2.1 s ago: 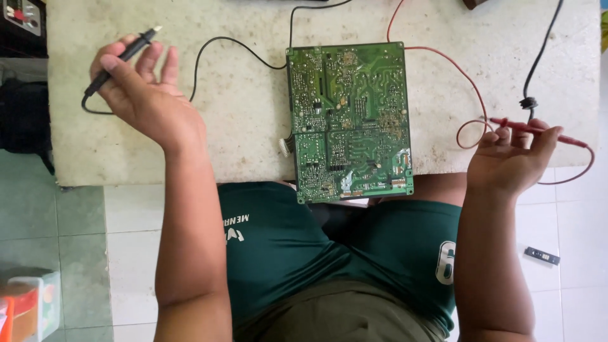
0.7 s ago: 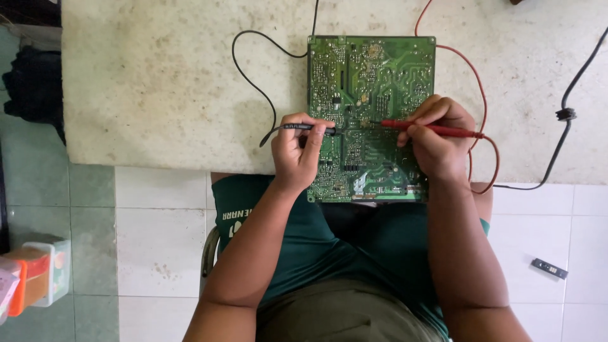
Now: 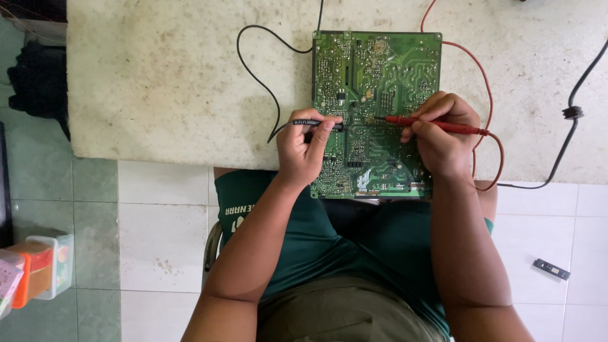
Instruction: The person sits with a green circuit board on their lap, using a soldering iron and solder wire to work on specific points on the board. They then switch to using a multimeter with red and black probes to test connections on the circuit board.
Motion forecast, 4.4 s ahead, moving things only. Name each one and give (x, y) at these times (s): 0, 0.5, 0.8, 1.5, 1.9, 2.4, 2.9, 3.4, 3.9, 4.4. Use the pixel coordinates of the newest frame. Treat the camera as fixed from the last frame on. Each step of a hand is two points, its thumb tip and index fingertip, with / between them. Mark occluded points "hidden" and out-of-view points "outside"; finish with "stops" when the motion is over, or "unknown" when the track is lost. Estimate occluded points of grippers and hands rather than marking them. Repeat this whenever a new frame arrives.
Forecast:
red multimeter probe: (432, 125) (432, 125) (425, 152) (409, 162) stops
right hand: (415, 123)/(427, 123) (415, 122)/(427, 122) (407, 149)/(418, 151) (389, 156)/(399, 160) stops

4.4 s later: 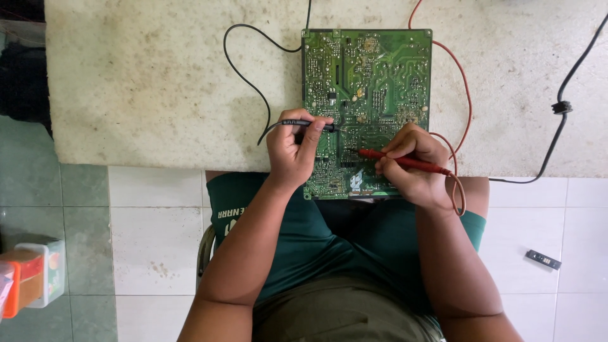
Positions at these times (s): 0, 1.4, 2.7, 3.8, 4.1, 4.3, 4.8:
left hand: (321, 120)/(316, 123) (330, 125)/(322, 127) (331, 124)/(324, 126) (332, 124)/(324, 127) (334, 131)/(327, 134) stops
right hand: (381, 156)/(390, 159) (382, 155)/(391, 158) (381, 156)/(391, 158) (392, 152)/(403, 155) stops

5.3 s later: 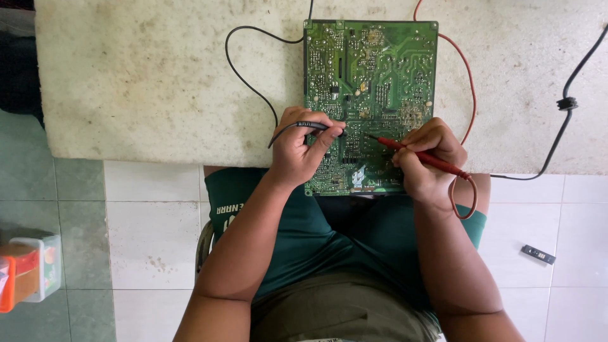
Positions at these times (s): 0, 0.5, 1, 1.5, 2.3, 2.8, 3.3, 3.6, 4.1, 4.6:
red multimeter probe: (420, 155) (421, 155) (422, 154) (421, 154) (421, 154) (441, 150) (433, 147) stops
left hand: (343, 127)/(333, 127) (342, 129)/(333, 127) (333, 122)/(328, 124) (337, 123)/(330, 123) (339, 126)/(332, 124) (341, 125)/(334, 125) (340, 124)/(333, 124) (340, 124)/(332, 124) (340, 123)/(333, 125) (328, 120)/(321, 125)
right hand: (402, 147)/(415, 154) (403, 146)/(417, 152) (402, 146)/(416, 150) (405, 144)/(417, 150) (404, 145)/(417, 151) (419, 144)/(434, 150) (413, 140)/(427, 145) stops

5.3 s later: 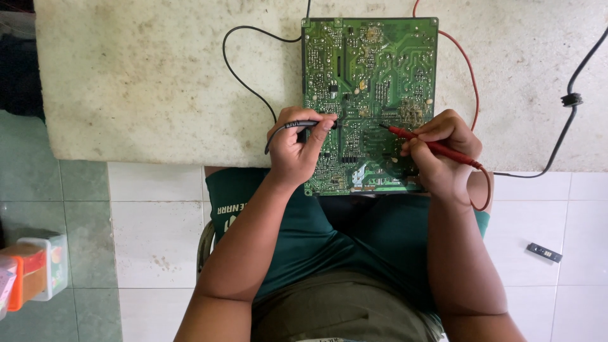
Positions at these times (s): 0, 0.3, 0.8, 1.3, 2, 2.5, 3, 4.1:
black multimeter probe: (313, 123) (312, 124) (313, 123) (311, 123) (313, 122) (312, 122) (312, 122) (341, 144)
red multimeter probe: (430, 145) (431, 146) (431, 145) (431, 147) (434, 147) (441, 154) stops
left hand: (326, 120)/(319, 121) (326, 118)/(319, 120) (327, 118)/(319, 121) (326, 119)/(318, 122) (328, 119)/(320, 121) (329, 118)/(321, 120) (328, 119)/(320, 122) (359, 142)/(355, 138)
right hand: (413, 136)/(423, 140) (412, 136)/(423, 140) (414, 136)/(425, 141) (413, 136)/(423, 140) (414, 138)/(427, 143) (419, 145)/(433, 150) stops

